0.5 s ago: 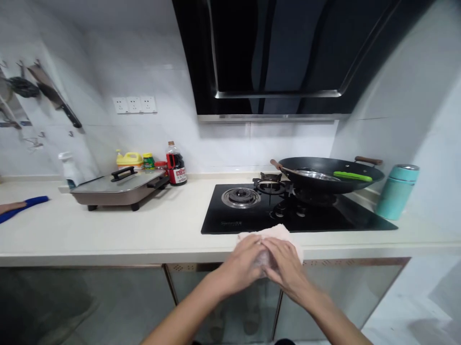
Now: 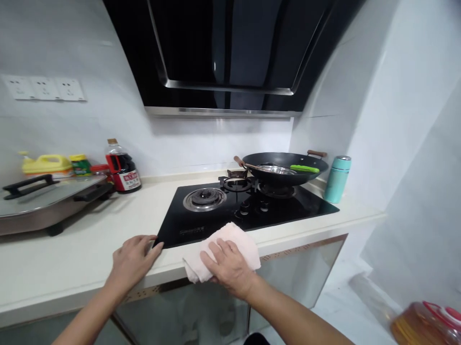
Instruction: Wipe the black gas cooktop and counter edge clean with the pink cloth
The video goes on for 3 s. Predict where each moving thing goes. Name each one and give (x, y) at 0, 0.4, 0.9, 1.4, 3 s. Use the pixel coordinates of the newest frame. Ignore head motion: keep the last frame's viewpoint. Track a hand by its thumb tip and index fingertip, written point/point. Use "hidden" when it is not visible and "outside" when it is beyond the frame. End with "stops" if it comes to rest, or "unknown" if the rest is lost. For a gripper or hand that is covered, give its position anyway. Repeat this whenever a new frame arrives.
pink cloth: (222, 251) (299, 233) (299, 235) (311, 205) hidden
right hand: (208, 272)/(201, 253) (288, 248)/(285, 230) (292, 244)/(287, 230) (308, 199)/(312, 191) unknown

